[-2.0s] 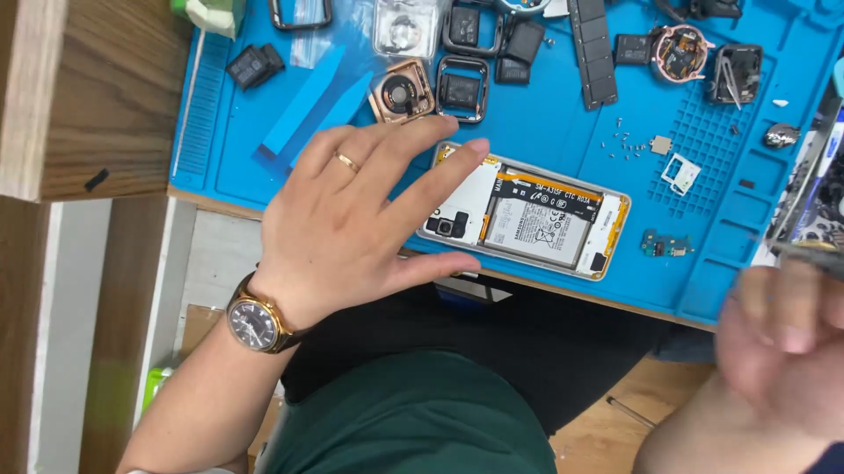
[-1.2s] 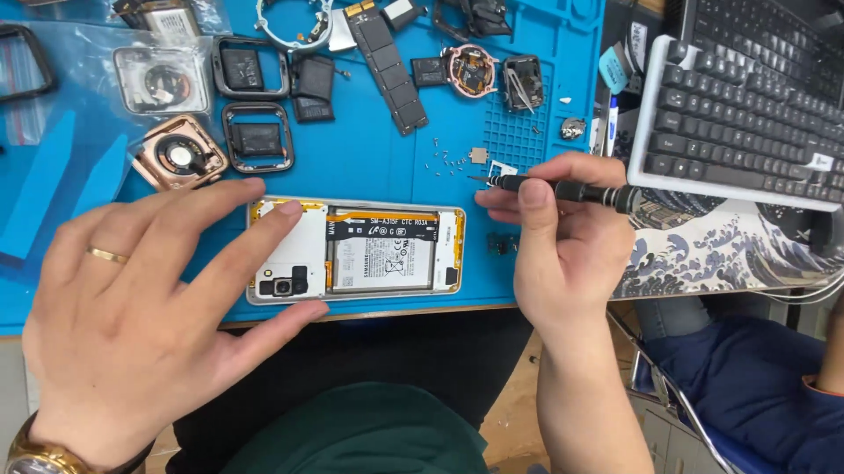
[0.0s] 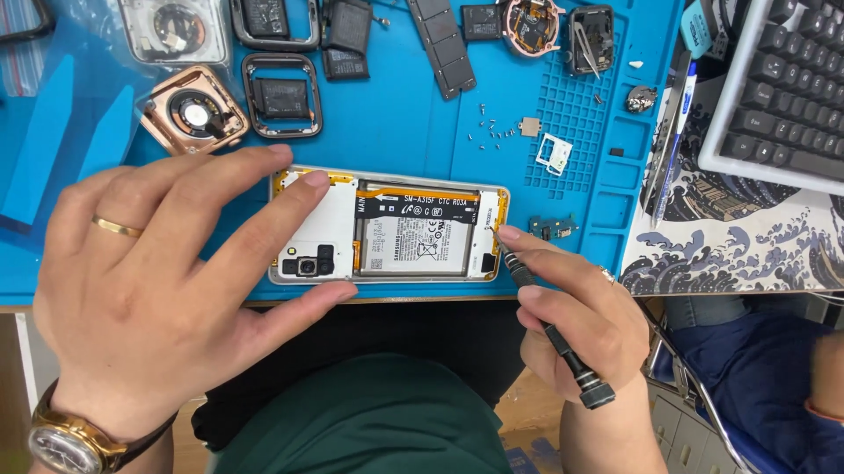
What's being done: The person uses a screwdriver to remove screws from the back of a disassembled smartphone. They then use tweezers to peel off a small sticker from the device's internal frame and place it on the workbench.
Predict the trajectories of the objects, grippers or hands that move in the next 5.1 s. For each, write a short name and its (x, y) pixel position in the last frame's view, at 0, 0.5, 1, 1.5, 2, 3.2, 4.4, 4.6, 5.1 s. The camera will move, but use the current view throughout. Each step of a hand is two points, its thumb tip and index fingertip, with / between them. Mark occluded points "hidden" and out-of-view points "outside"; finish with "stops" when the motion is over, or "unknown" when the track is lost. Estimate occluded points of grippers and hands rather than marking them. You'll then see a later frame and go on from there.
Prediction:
black precision screwdriver: (554, 332) (568, 311) (548, 239) (559, 242) (567, 244) (615, 175) (601, 270) (605, 245) (562, 220)
left hand: (354, 285)/(309, 179) (351, 286)/(306, 179) (348, 287)/(300, 188) (349, 296)/(307, 235) (358, 295)/(316, 249) (348, 310)/(332, 243) (355, 305)/(339, 238) (348, 306)/(332, 240) (335, 318)/(330, 248)
right hand: (533, 310)/(532, 299) (533, 298)/(534, 286) (548, 277)/(550, 221) (576, 278)/(552, 213) (543, 279)/(589, 234) (576, 161)/(586, 152) (564, 255)/(580, 245) (550, 227)/(577, 221) (530, 258)/(597, 197)

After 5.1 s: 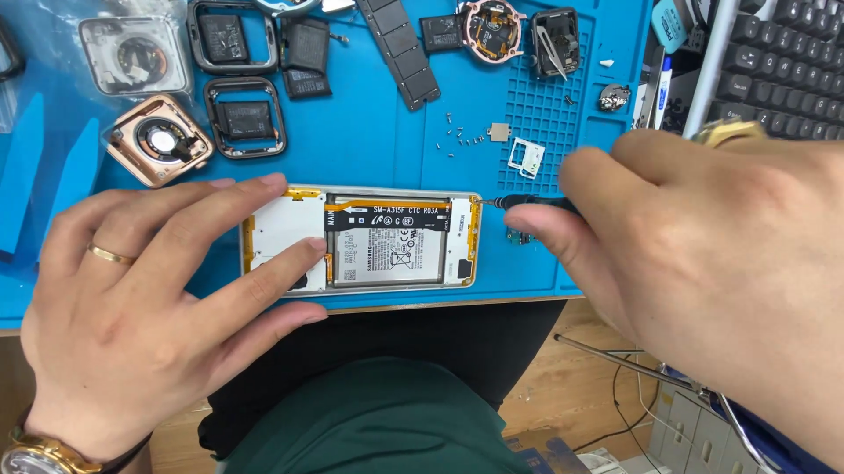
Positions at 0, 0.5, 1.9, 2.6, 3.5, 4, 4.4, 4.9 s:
black precision screwdriver: (543, 203) (529, 204) (626, 194) (581, 176) (404, 311) (397, 303) (395, 207) (369, 226)
small green circuit board: (520, 237) (520, 237) (564, 162) (567, 134) stops
left hand: (322, 312)/(312, 243) (325, 306)/(312, 243) (342, 303)/(331, 222) (380, 283)/(358, 207) (369, 326)/(298, 162) (390, 326)/(281, 153) (400, 324)/(270, 146) (395, 318)/(196, 148)
right hand: (512, 244)/(578, 177) (523, 242)/(552, 163) (577, 180)/(592, 180) (580, 182)/(571, 149) (399, 342)/(386, 297) (377, 325)/(378, 283) (349, 245)/(342, 199) (360, 270)/(421, 218)

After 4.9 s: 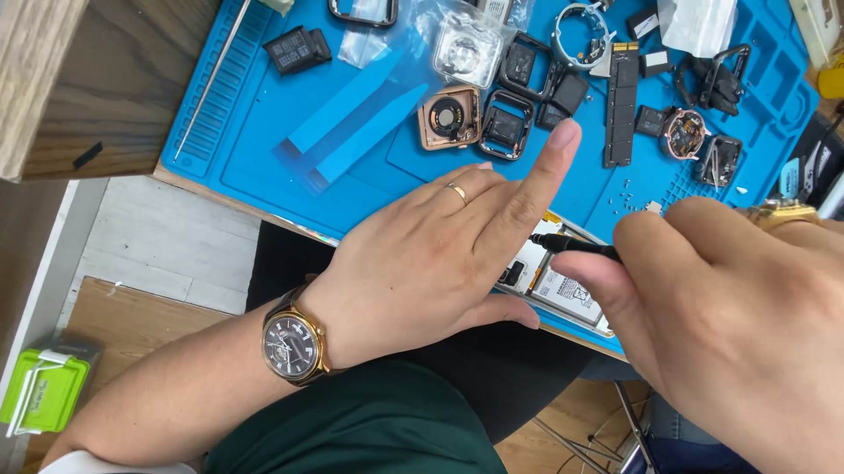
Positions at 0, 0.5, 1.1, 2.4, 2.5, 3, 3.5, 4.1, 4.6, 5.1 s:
black precision screwdriver: (580, 248) (555, 249) outside (668, 321) (670, 327) (663, 326) (610, 308) (571, 265) (583, 274) (555, 275)
left hand: (543, 328)/(568, 151) (542, 326)/(570, 158) (534, 335)/(571, 159) (549, 291)/(535, 283) (547, 292)/(533, 284) (554, 304)/(546, 260) (478, 231)/(566, 202) (482, 216)/(507, 214) (497, 226)/(498, 221) (503, 231)/(517, 224)
right hand: (557, 278)/(632, 258) (556, 275)/(615, 251) (778, 262)/(806, 260) (699, 326)/(673, 310) (698, 329)/(674, 312) (647, 321)/(652, 307) (568, 298)/(578, 283) (562, 309)/(606, 259) (564, 313)/(623, 285) (562, 304)/(589, 284)

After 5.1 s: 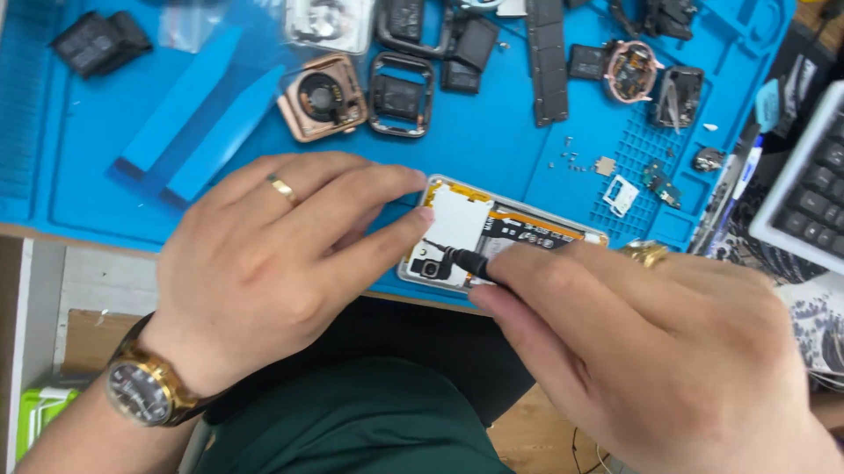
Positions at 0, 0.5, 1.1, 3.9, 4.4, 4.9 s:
black precision screwdriver: (475, 265) (736, 244) (735, 227) (505, 178) (607, 195) (680, 208)
left hand: (406, 220)/(420, 210) (398, 223)/(423, 208) (417, 237)/(427, 206) (391, 207)/(403, 192) (386, 192)/(409, 185) (400, 214)/(418, 190)
right hand: (485, 298)/(515, 271) (741, 237)/(738, 228) (729, 217)/(726, 212) (489, 243)/(503, 138) unknown

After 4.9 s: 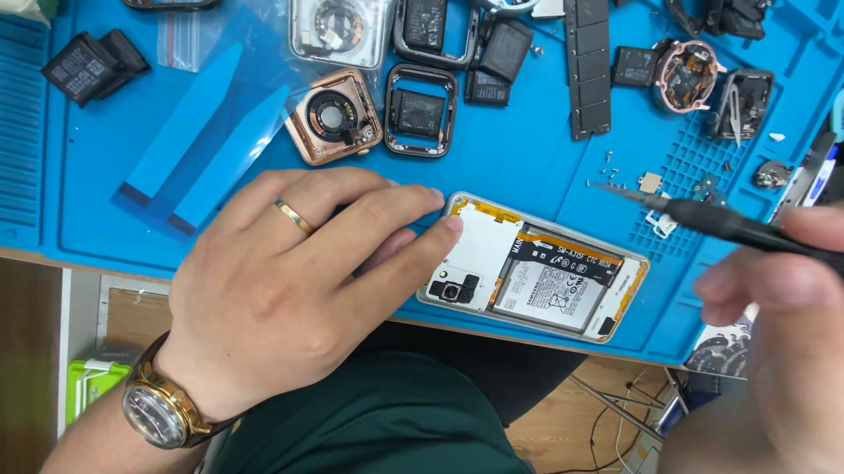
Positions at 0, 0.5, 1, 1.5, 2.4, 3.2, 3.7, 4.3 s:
black precision screwdriver: (738, 228) (784, 257) (769, 254) (686, 331) (646, 325) (585, 264) (622, 282) (749, 260)
left hand: (427, 246)/(448, 221) (460, 360)/(493, 247) (464, 327)/(478, 213) (473, 328)/(473, 220) (470, 331)/(460, 205) (464, 336)/(452, 231) (472, 334)/(464, 225) (475, 329)/(463, 210)
right hand: (801, 262)/(787, 214) (777, 247)/(765, 227) (770, 248)/(769, 232) (663, 329)/(686, 301) (588, 278)/(623, 242) (571, 322)/(607, 233) (581, 323)/(666, 313) (725, 249)/(726, 230)

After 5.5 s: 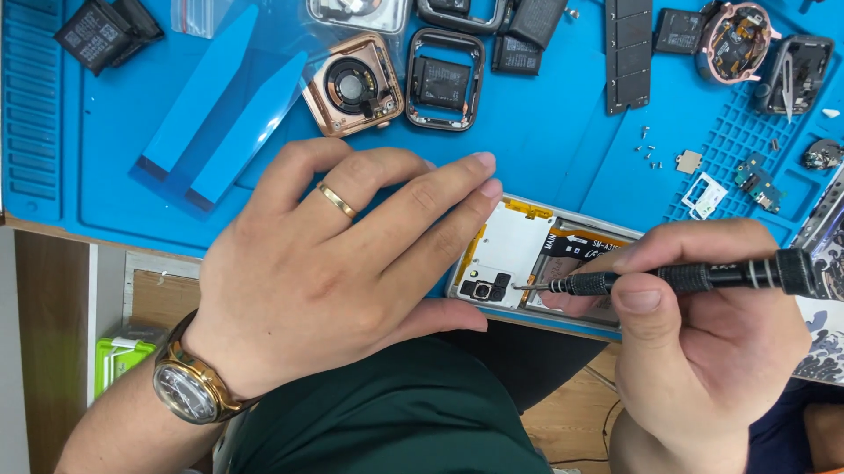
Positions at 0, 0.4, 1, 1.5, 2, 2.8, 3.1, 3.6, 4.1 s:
black precision screwdriver: (673, 279) (674, 297) (599, 330) (625, 323) (570, 315) outside outside (711, 337) (673, 325)
left hand: (506, 323)/(492, 182) (504, 323)/(487, 187) (479, 322)/(483, 205) (480, 321)/(486, 207) (500, 328)/(490, 204) (499, 323)/(495, 200) (503, 323)/(493, 205) (508, 335)/(480, 209) (496, 332)/(468, 218)
right hand: (632, 270)/(636, 254) (632, 295)/(650, 263) (579, 393)/(604, 327) (596, 389)/(666, 328) (573, 393)/(608, 317) outside (803, 215)/(766, 209) (699, 330)/(687, 307) (631, 316)/(638, 285)

